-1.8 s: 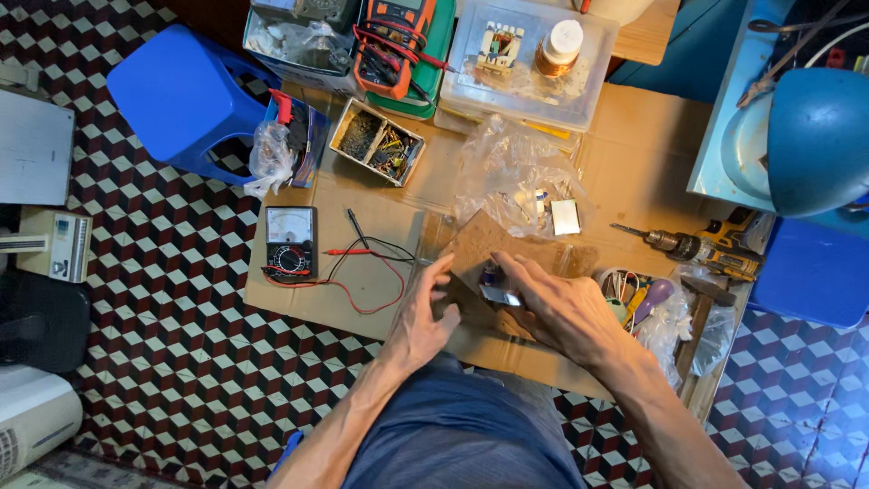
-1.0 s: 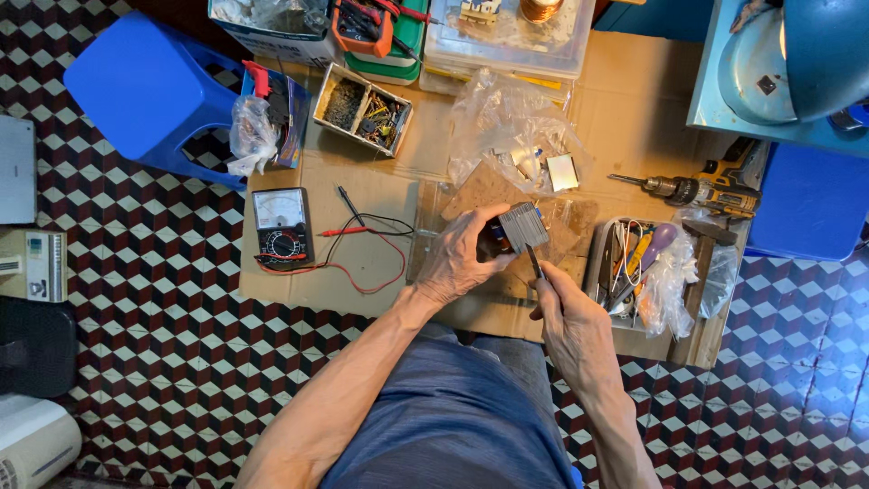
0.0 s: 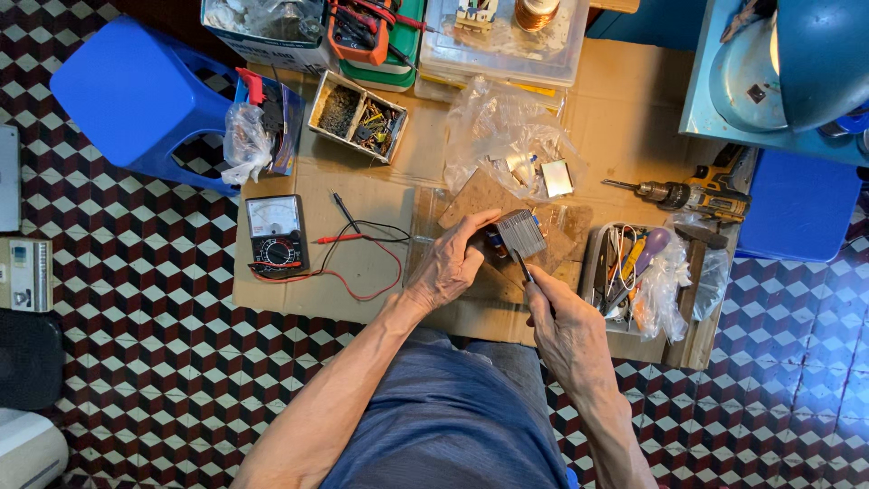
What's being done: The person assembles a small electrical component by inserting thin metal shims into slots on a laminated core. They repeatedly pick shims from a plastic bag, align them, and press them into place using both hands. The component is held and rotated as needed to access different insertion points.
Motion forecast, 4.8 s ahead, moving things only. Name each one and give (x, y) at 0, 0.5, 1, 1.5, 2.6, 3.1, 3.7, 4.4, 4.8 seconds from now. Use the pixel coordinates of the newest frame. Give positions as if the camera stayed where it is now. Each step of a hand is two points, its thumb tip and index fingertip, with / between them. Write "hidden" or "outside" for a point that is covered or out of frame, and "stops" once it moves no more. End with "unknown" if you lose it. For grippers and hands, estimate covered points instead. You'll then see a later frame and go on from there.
green-handled utility knife: (527, 274) (528, 273) (525, 267) (526, 267) (590, 317) (542, 284) (539, 282) (536, 286) (531, 288)
left hand: (473, 250)/(492, 211) (479, 238)/(492, 207) (509, 229)/(507, 209) (515, 229)/(510, 205) (522, 226)/(519, 205) (525, 234)/(522, 212) (525, 234)/(520, 211) (520, 238)/(518, 216) (532, 270)/(513, 210)
right hand: (532, 292)/(530, 268) (532, 287)/(530, 267) (527, 281)/(528, 272) (530, 284)/(537, 282) (586, 326)/(589, 310) (540, 295)/(542, 274) (539, 289)/(542, 287) (535, 296)/(542, 287) (530, 297)/(538, 298)

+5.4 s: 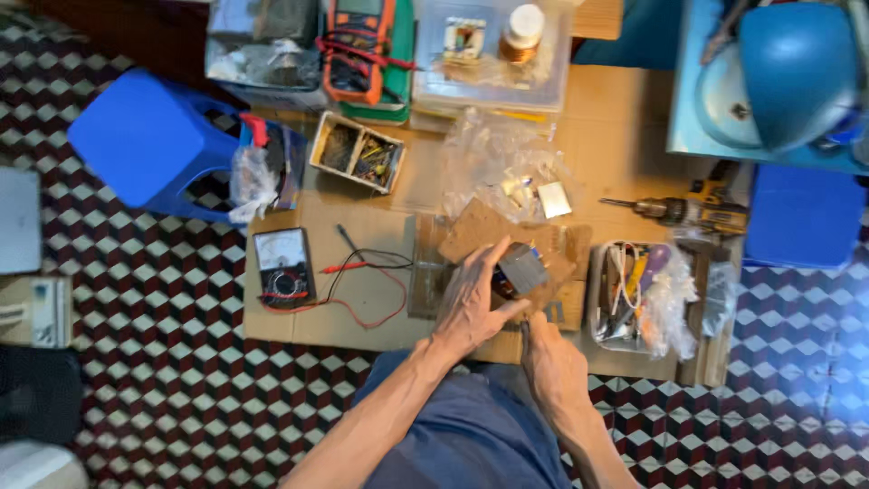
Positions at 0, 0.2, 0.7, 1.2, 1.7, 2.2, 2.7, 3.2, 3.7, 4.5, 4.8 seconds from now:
laminated transformer core: (520, 270) (523, 267) (524, 270) (524, 270) (524, 269) (527, 269) (527, 282) (524, 280) (528, 283) (535, 280) (536, 259)
green-handled utility knife: (525, 326) (544, 325) (542, 314) (540, 314) (537, 313) (533, 313) (530, 312) (587, 335) (568, 359) (625, 335) (612, 308)
left hand: (525, 303)/(500, 231) (538, 317)/(503, 233) (527, 307)/(513, 245) (524, 305)/(513, 245) (538, 315)/(509, 239) (549, 310)/(514, 242) (544, 310)/(513, 249) (533, 315)/(507, 249) (539, 305)/(518, 258) (543, 281)/(526, 249) (542, 260)/(521, 229)
right hand: (532, 324)/(535, 319) (541, 336)/(553, 338) (544, 323)/(555, 324) (541, 322)/(551, 322) (538, 316)/(551, 323) (539, 317)/(547, 317) (539, 320)/(549, 322) (584, 352)/(599, 353) (560, 370)/(576, 353) (644, 314)/(663, 299) (704, 299)/(730, 305)

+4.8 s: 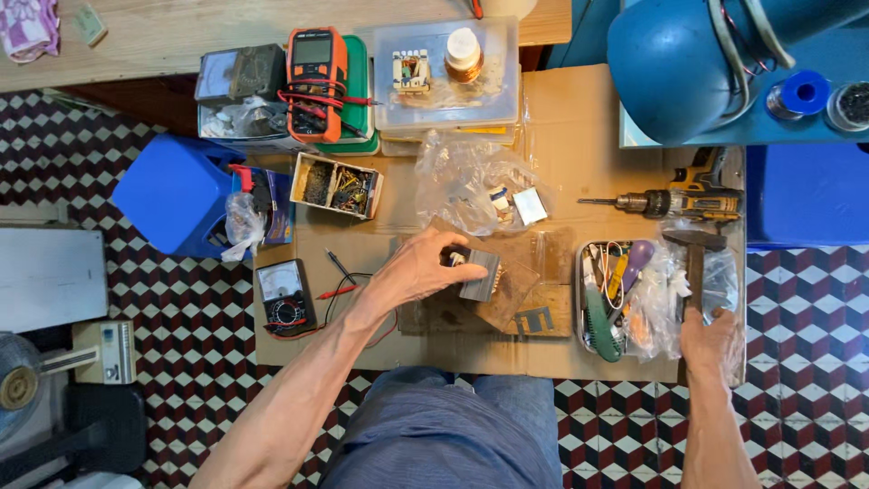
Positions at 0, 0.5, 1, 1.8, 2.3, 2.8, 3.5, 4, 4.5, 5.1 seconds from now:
laminated transformer core: (477, 274) (457, 264) (442, 276) (429, 283) (433, 281) (436, 285) (440, 282) (441, 284) (447, 286) (460, 290)
wooden-handled hammer: (694, 281) (717, 268) (511, 290) (478, 280) (478, 326) (488, 312) (492, 298) (495, 301) (512, 355) (612, 358)
left hand: (476, 275)/(465, 246) (453, 302)/(455, 234) (447, 305)/(437, 245) (443, 310)/(431, 254) (447, 306)/(432, 254) (448, 309)/(434, 255) (449, 309)/(436, 256) (448, 310)/(436, 256) (450, 314)/(440, 255) (465, 311)/(454, 261)
right hand: (689, 297)/(723, 301) (699, 299)/(723, 292) (488, 338)/(506, 301) (451, 326)/(461, 294) (455, 367)/(463, 334) (462, 354)/(474, 320) (470, 339)/(481, 310) (475, 340)/(488, 312) (500, 401)/(514, 371) (592, 381)/(625, 373)

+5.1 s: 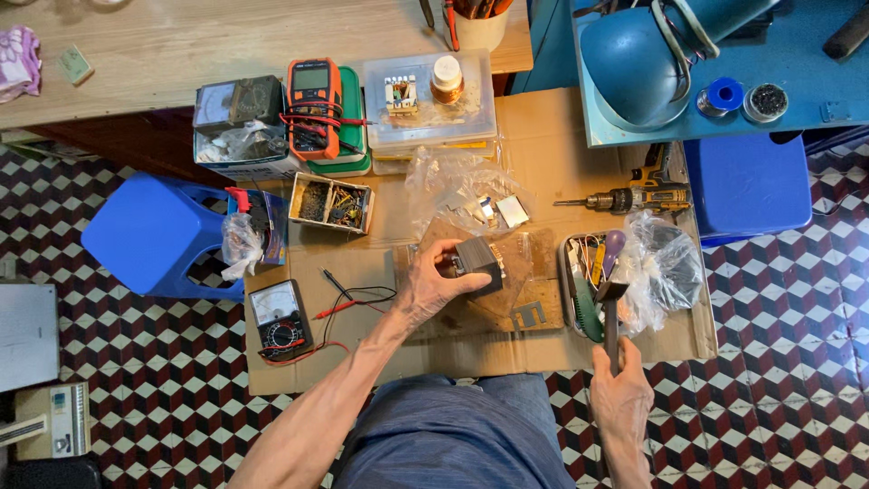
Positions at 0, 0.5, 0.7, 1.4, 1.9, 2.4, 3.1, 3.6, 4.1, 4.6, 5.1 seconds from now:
wooden-handled hammer: (611, 326) (626, 307) (619, 312) (609, 316) (619, 331) stops
small brown wooden board: (478, 277) (478, 277) (478, 277) (478, 277) (478, 277) (478, 277) (478, 277) (454, 255) (468, 259) stops
left hand: (483, 283)/(464, 244) (478, 274)/(483, 275) (477, 275)/(482, 279) (478, 276)/(479, 271) (478, 272)/(475, 271) (447, 283)/(434, 313) (445, 276)/(440, 249) (424, 282)/(402, 249) (476, 194)/(489, 189) (443, 181)/(441, 179) (445, 181)/(451, 161)
right hand: (599, 343)/(626, 334) (619, 331)/(641, 318) (607, 334)/(632, 317) (590, 323)/(612, 305) (488, 300)/(518, 258) (499, 269)/(509, 248) (537, 284)/(540, 271) (465, 279)/(492, 242) (516, 240)/(521, 214) (500, 189)/(487, 186) (505, 170)/(501, 150)

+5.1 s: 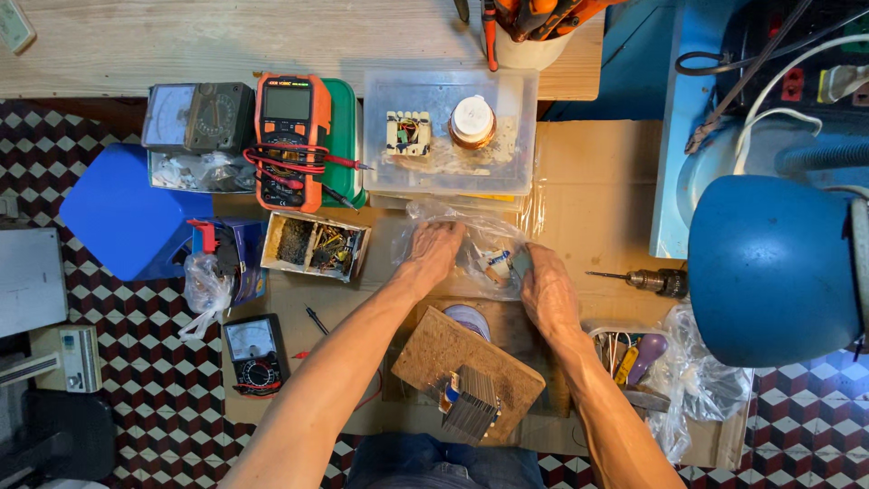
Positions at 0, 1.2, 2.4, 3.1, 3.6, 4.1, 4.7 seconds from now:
clear plastic bag of metal parts: (468, 249) (450, 247) (453, 257) (461, 282) (447, 254) (439, 252) (441, 264)
pale block of metal shims: hidden hidden (525, 257) (556, 313) hidden hidden (518, 264)
left hand: (452, 254)/(462, 227) (417, 253)/(422, 237) (437, 268)/(430, 253) (454, 298)/(454, 288) (448, 231)/(464, 245) (428, 244)/(450, 249) (430, 242)/(447, 253)
right hand: (528, 269)/(528, 239) (463, 265)/(473, 240) (518, 247)/(514, 251) (559, 314)/(551, 321) (454, 260)/(451, 265) (454, 257)/(449, 253) (513, 255)/(506, 259)

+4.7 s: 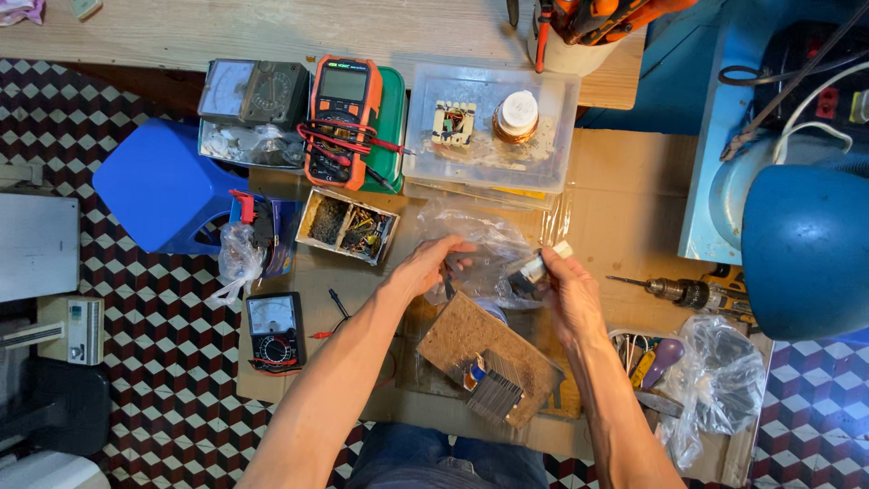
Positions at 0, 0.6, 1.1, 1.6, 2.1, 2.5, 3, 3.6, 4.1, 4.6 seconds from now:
dark stack of thin metal shims: (465, 251) (455, 248) (496, 302) (517, 354) (471, 332) (551, 434) (508, 417) (483, 482) (591, 430) (554, 398)
single thin metal shim: hidden (453, 289) (510, 371) (581, 456) (561, 388) (571, 366) stops
left hand: (465, 231)/(480, 244) (461, 219)/(461, 238) (496, 268)/(504, 294) (516, 314)/(531, 337) (460, 327)/(477, 312) (518, 455)/(544, 415) (473, 439)/(490, 389) outside/(481, 474) outside/(494, 473) (512, 469)/(473, 407)
right hand: (547, 248)/(540, 252) (558, 335)/(569, 341) (579, 392)/(570, 364) outside/(601, 459) (576, 400)/(571, 388) outside/(552, 454) (576, 448)/(528, 412) outside/(502, 454) (605, 455)/(600, 442) (568, 393)/(562, 386)

